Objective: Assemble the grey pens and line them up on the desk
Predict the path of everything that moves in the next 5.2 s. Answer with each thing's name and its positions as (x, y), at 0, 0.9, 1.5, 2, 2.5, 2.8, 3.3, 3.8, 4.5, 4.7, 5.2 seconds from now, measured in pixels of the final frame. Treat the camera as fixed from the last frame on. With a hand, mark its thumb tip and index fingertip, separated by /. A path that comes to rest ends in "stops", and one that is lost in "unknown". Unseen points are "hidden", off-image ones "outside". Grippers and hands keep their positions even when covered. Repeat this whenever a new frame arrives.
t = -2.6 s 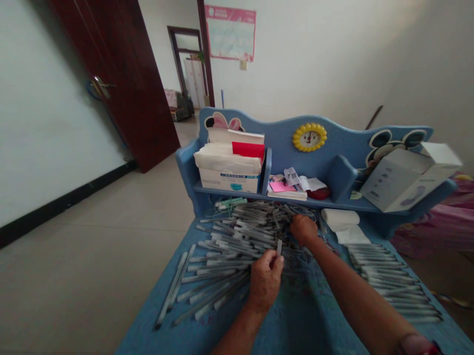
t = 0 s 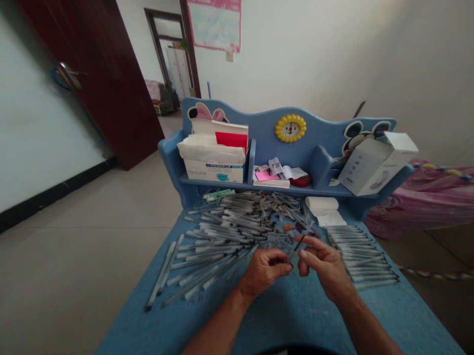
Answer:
translucent grey pen barrel: (282, 266) (273, 255) (279, 258) (284, 264) (284, 265) (286, 267) (287, 274) stops
small dark pen tip: hidden hidden (292, 236) (297, 243) (297, 248) (298, 251) (303, 264) stops
left hand: (292, 269)/(293, 268) (280, 253)/(281, 254) (286, 260)/(287, 262) (289, 267)/(291, 270) (289, 268)/(291, 274) (291, 272)/(291, 277) (294, 285)/(292, 284) stops
right hand: (300, 251)/(295, 244) (280, 225)/(275, 224) (295, 239)/(292, 236) (299, 246)/(297, 244) (300, 252)/(297, 250) (300, 254)/(299, 259) (302, 263)/(309, 276) (307, 271)/(305, 271) (304, 263)/(314, 280) (304, 266)/(306, 273) (305, 261)/(312, 276)

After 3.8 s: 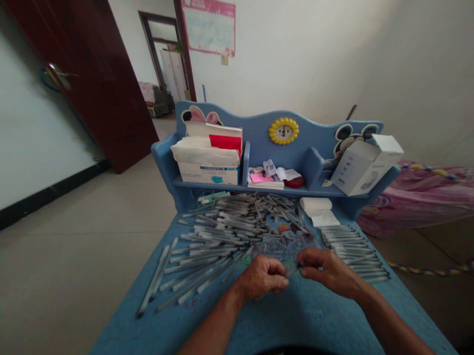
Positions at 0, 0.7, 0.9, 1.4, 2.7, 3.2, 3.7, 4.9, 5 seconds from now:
translucent grey pen barrel: (281, 275) (281, 276) (282, 275) (282, 274) (273, 260) (268, 255) (260, 251) (262, 247) (262, 246)
small dark pen tip: (299, 266) (298, 265) (299, 265) (299, 264) (289, 255) hidden hidden hidden hidden
left hand: (289, 286)/(285, 284) (287, 286)/(285, 283) (289, 286)/(285, 283) (289, 286)/(285, 282) (274, 259)/(277, 266) (274, 253)/(273, 259) (265, 241)/(264, 251) (264, 239)/(265, 245) (263, 238)/(264, 243)
right hand: (301, 271)/(299, 271) (298, 263)/(307, 280) (298, 267)/(300, 273) (299, 261)/(306, 276) (287, 248)/(295, 265) (301, 226)/(302, 233) unknown

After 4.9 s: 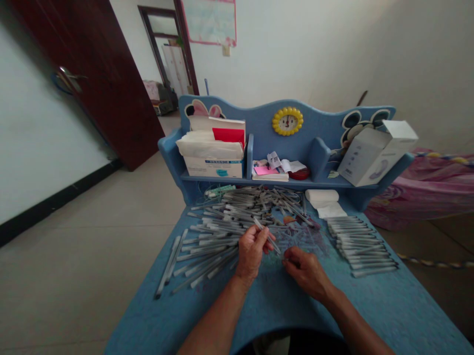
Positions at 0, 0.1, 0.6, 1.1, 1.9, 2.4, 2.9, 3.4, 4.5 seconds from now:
translucent grey pen barrel: (267, 237) (266, 236) (271, 240) (278, 248) (279, 250) (280, 250) (280, 250) (276, 243) (274, 229)
left hand: (268, 228)/(269, 234) (267, 228)/(268, 233) (277, 237)/(276, 242) (285, 247)/(282, 254) (286, 249)/(282, 259) (289, 252)/(287, 261) (287, 251)/(285, 259) (282, 242)/(283, 246) (279, 231)/(284, 232)
right hand: (286, 263)/(287, 266) (286, 263)/(287, 266) (282, 260)/(281, 261) (281, 259)/(280, 261) (283, 264)/(279, 264) (284, 247)/(285, 256) (283, 245)/(286, 255) (282, 227)/(287, 236) (296, 225)/(286, 217)

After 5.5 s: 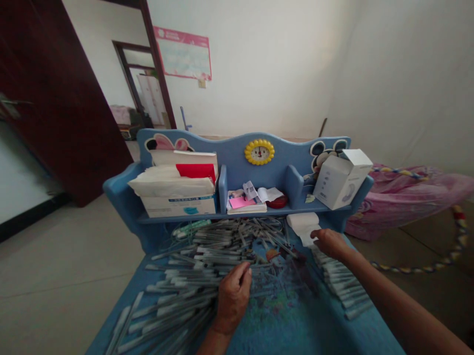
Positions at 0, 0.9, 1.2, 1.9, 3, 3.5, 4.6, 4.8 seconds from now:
translucent grey pen barrel: (243, 276) (247, 276) (255, 279) (246, 280) (240, 272) (249, 275) (244, 273) (245, 273)
left hand: (249, 271)/(251, 265) (252, 274)/(256, 266) (257, 280)/(265, 270) (253, 274)/(257, 270) (241, 267)/(241, 268) (251, 272)/(252, 273) (247, 270)/(251, 269) (247, 270)/(251, 268)
right hand: (317, 241)/(311, 238) (277, 251)/(279, 259) (267, 280)/(273, 289) (291, 233)/(290, 233) (289, 275)/(290, 279) (281, 282)/(279, 284) (273, 252)/(269, 257) (270, 246)/(267, 247)

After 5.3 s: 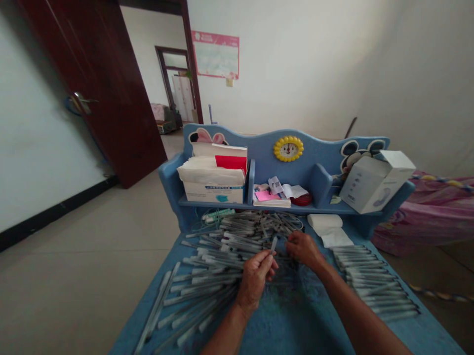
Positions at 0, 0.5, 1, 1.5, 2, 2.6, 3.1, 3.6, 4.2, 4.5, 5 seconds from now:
translucent grey pen barrel: (270, 256) (281, 262) (284, 269) (288, 272) (288, 268) (272, 260) (274, 261) (279, 261) (288, 267) stops
small dark pen tip: hidden (300, 251) (303, 256) (308, 258) (309, 256) hidden hidden hidden hidden hidden hidden
left hand: (273, 257)/(277, 255) (284, 267)/(289, 270) (288, 273)/(294, 285) (291, 278)/(296, 288) (290, 274)/(293, 281) (273, 259)/(272, 254) (276, 260)/(274, 256) (284, 266)/(285, 261) (294, 276)/(297, 271) (293, 276)/(296, 279) (292, 276)/(298, 276)
right hand: (288, 244)/(288, 244) (301, 256)/(305, 255) (306, 261)/(301, 258) (313, 267)/(311, 268) (311, 263)/(311, 262) (288, 284)/(290, 285) (290, 281)/(290, 283) (282, 286)/(282, 288) (300, 270)/(295, 265) (290, 265)/(291, 271) (292, 266)/(292, 272)

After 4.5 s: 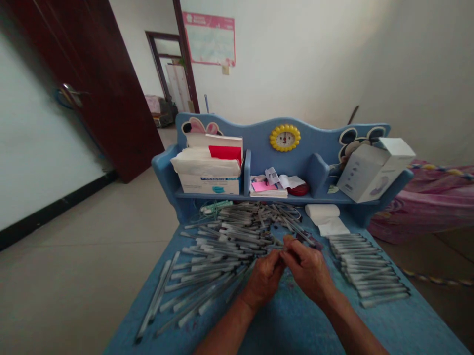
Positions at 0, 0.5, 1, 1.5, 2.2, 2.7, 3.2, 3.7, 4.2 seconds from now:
translucent grey pen barrel: (280, 256) (281, 255) (283, 261) (282, 257) (284, 260) (297, 267) (297, 272) stops
small dark pen tip: hidden hidden hidden (295, 239) (295, 252) (309, 256) (312, 265) stops
left hand: (287, 263)/(290, 266) (285, 263)/(292, 263) (286, 266)/(290, 262) (286, 264)/(290, 263) (289, 271)/(293, 262) (294, 277)/(301, 274) (294, 283)/(299, 285) stops
right hand: (284, 253)/(285, 259) (285, 254)/(286, 259) (277, 229)/(276, 228) (296, 243)/(299, 243) (304, 255)/(302, 266) (312, 263)/(309, 263) (313, 268)/(315, 275) (315, 270)/(317, 274) (316, 269)/(325, 283)

